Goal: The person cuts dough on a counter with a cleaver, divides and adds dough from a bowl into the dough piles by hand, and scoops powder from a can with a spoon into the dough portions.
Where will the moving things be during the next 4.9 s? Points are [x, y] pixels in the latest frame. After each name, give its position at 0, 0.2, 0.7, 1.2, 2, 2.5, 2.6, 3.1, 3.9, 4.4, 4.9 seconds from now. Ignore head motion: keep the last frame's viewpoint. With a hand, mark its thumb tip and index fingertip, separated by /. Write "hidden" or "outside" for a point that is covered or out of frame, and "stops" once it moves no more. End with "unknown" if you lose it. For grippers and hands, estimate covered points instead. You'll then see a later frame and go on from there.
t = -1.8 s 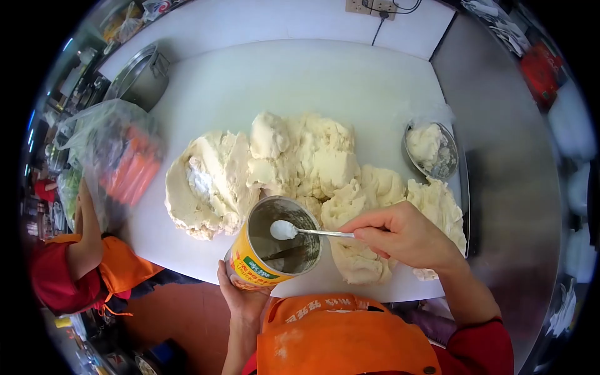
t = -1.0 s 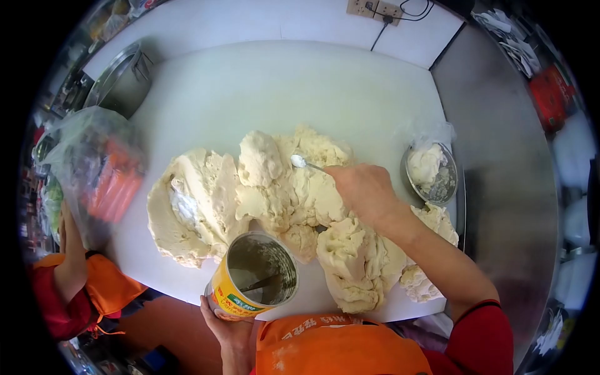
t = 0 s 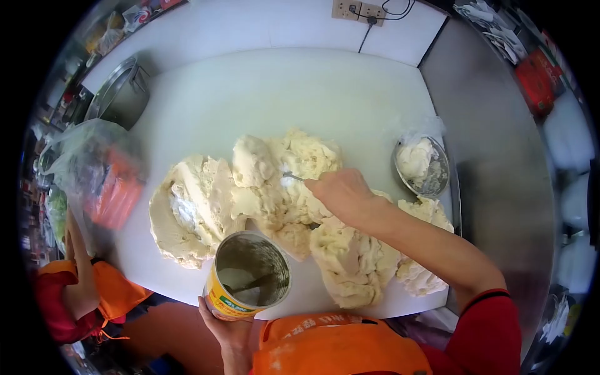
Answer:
yellow powder can: [246, 277] [248, 280] [245, 280] [244, 269] [245, 273] [248, 295] [242, 290] [245, 289] [258, 289] [258, 277] [261, 277]
small metal spoon: [296, 177] [302, 187] [301, 183] [295, 157] [302, 169] hidden hidden hidden [285, 272] [282, 259] [285, 261]
left hand: [198, 297]/[222, 277] [199, 299]/[222, 280] [196, 297]/[218, 277] [198, 287]/[221, 268] [195, 295]/[219, 272] [192, 295]/[213, 272] [191, 296]/[210, 273] [192, 294]/[208, 268] [208, 299]/[230, 280] [208, 292]/[231, 273] [209, 292]/[234, 274]
right hand: [326, 195]/[318, 187] [338, 209]/[334, 204] [335, 202]/[325, 191] [321, 183]/[315, 175] [341, 190]/[327, 181] [307, 295]/[297, 285] [299, 291]/[293, 282] [301, 301]/[300, 296] [317, 275]/[307, 269] [322, 264]/[314, 261] [327, 262]/[317, 259]

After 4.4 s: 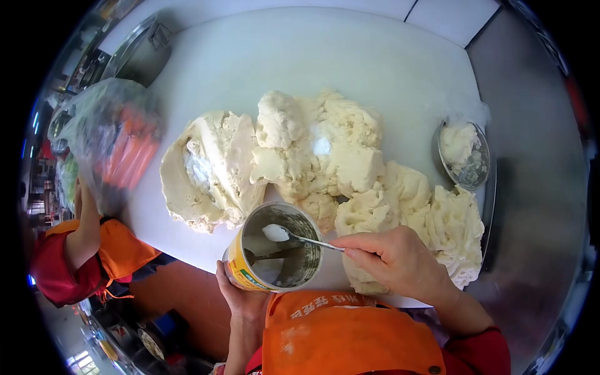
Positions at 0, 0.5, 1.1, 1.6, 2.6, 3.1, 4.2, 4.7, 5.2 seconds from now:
yellow powder can: [273, 248] [277, 249] [272, 249] [263, 252] [262, 256] [281, 255] [318, 279] [303, 271] [291, 270]
small metal spoon: [304, 239] [307, 242] [319, 222] [347, 141] [376, 157] [388, 265] [380, 312] [429, 287] [420, 263]
left hand: [217, 261]/[244, 241] [218, 261]/[247, 242] [217, 263]/[245, 245] [213, 267]/[240, 249] [213, 269]/[238, 251] [221, 263]/[250, 247] [252, 270]/[283, 253] [245, 277]/[274, 264] [232, 276]/[260, 263]
right hand: [350, 252]/[341, 246] [356, 250]/[344, 244] [371, 233]/[357, 225] [383, 152]/[374, 146] [412, 177]/[400, 171] [432, 287]/[417, 276] [394, 320]/[386, 307] [446, 307]/[437, 299] [437, 287]/[431, 274]

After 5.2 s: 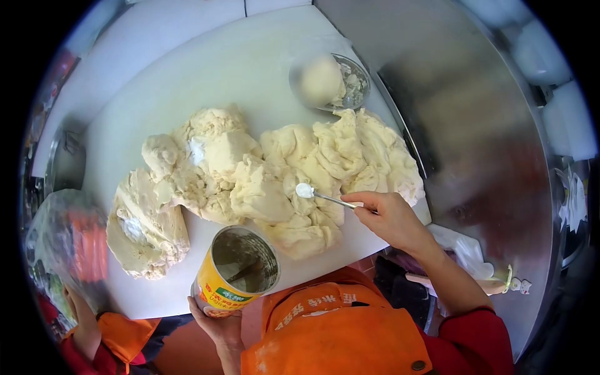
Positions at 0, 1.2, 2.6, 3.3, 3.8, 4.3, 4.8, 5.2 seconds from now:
yellow powder can: [233, 272] [232, 274] [224, 277] [243, 282] [257, 300] [270, 307] [268, 296] [271, 284]
small metal spoon: [326, 198] [302, 188] [294, 188] [305, 203] [335, 213] [315, 261] [297, 302] [293, 300]
left hand: [186, 298]/[206, 278] [186, 286]/[199, 265] [170, 266]/[191, 251] [201, 299]/[214, 276] [206, 316]/[219, 288] [206, 309]/[226, 272] [204, 301]/[223, 270] [215, 298]/[236, 275]
right hand: [360, 211]/[350, 202] [334, 217]/[321, 195] [318, 215]/[306, 194] [339, 228]/[321, 211] [382, 247]/[374, 231] [322, 321]/[323, 317] [326, 304]/[326, 301] [343, 298]/[336, 293]

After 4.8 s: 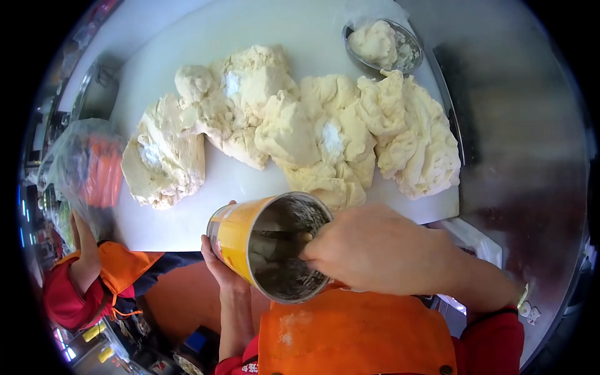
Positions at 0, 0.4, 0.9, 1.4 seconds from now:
yellow powder can: [271, 245] [278, 234] [280, 224] [262, 218]
small metal spoon: [298, 251] [293, 242] [305, 223] [316, 200]
left hand: [201, 234]/[231, 207] [215, 236]/[243, 217] [213, 230]/[244, 209] [208, 232]/[235, 211]
right hand: [331, 262]/[331, 260] [353, 254]/[346, 249] [360, 246]/[346, 229] [379, 224]/[365, 213]

